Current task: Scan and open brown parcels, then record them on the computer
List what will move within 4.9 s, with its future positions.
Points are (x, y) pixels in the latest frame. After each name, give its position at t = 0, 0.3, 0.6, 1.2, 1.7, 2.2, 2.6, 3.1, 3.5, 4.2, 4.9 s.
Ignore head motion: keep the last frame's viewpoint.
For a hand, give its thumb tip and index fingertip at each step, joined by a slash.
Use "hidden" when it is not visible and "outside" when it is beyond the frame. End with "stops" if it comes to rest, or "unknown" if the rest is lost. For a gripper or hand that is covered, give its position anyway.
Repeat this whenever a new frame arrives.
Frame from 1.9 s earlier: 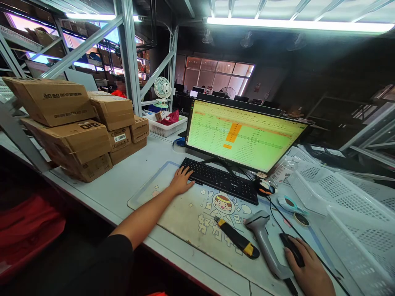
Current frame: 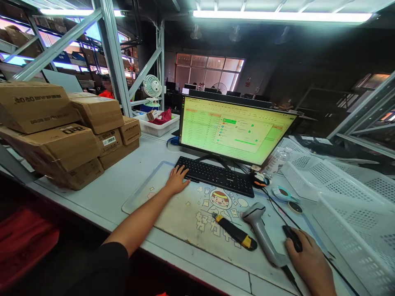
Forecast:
black computer mouse: (293, 238) (294, 239) (294, 239) (295, 239) (294, 240) (293, 239) (296, 242) (299, 247) stops
right hand: (288, 235)/(289, 228) (289, 236)/(289, 228) (289, 236)/(291, 229) (290, 237)/(290, 229) (290, 237)/(289, 229) (289, 238)/(292, 229) (258, 196)/(259, 188) (204, 175)/(205, 170) (204, 174)/(205, 168) stops

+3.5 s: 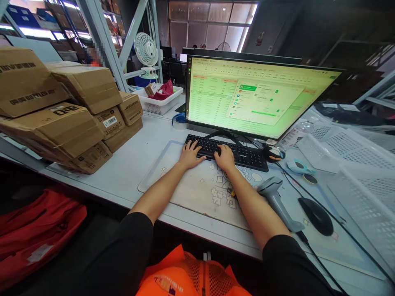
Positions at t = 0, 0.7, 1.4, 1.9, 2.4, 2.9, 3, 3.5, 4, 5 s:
left hand: (205, 157)/(201, 148) (204, 156)/(200, 147) (203, 153)/(198, 142) (202, 150)/(195, 139) (204, 151)/(197, 140) (197, 152)/(194, 147) (197, 152)/(194, 147) (197, 151)/(195, 146) (201, 153)/(198, 144) (203, 155)/(200, 145)
right hand: (215, 152)/(216, 146) (212, 151)/(214, 147) (212, 152)/(214, 147) (213, 152)/(215, 147) (213, 152)/(215, 147) (210, 152)/(212, 146) (209, 152)/(210, 146) (207, 149)/(210, 145) (216, 150)/(218, 146) (219, 151)/(220, 147)

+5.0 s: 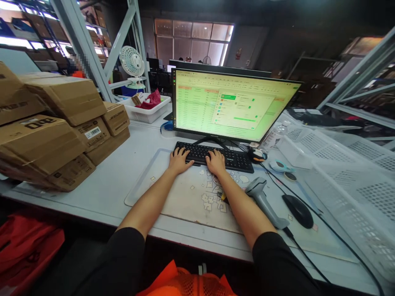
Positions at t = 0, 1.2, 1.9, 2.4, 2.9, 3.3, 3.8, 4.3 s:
right hand: (208, 156)/(209, 151) (210, 155)/(212, 151) (205, 156)/(206, 152) (206, 157)/(207, 153) (205, 158)/(207, 153) (203, 160)/(204, 154) (196, 158)/(196, 153) (200, 159)/(200, 154)

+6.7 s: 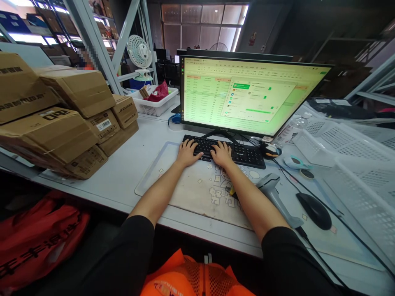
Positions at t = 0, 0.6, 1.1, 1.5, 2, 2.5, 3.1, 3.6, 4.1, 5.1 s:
right hand: (211, 150)/(211, 146) (205, 151)/(203, 146) (213, 149)/(211, 144) (214, 149)/(212, 145) (214, 151)/(211, 146) (211, 149)/(210, 146) (218, 151)/(216, 147) (217, 152)/(215, 148) (205, 150)/(205, 144) (212, 151)/(211, 147)

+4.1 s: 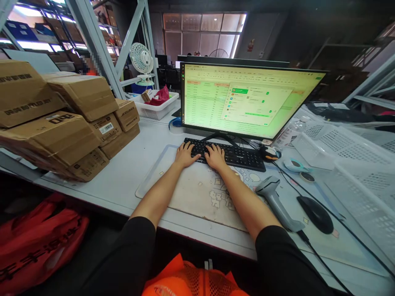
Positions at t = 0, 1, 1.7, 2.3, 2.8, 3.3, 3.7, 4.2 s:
right hand: (205, 153)/(205, 147) (212, 154)/(211, 150) (222, 154)/(224, 149) (221, 154)/(223, 149) (214, 154)/(215, 148) (206, 154)/(207, 150) (210, 152)/(212, 148) (210, 153)/(209, 148)

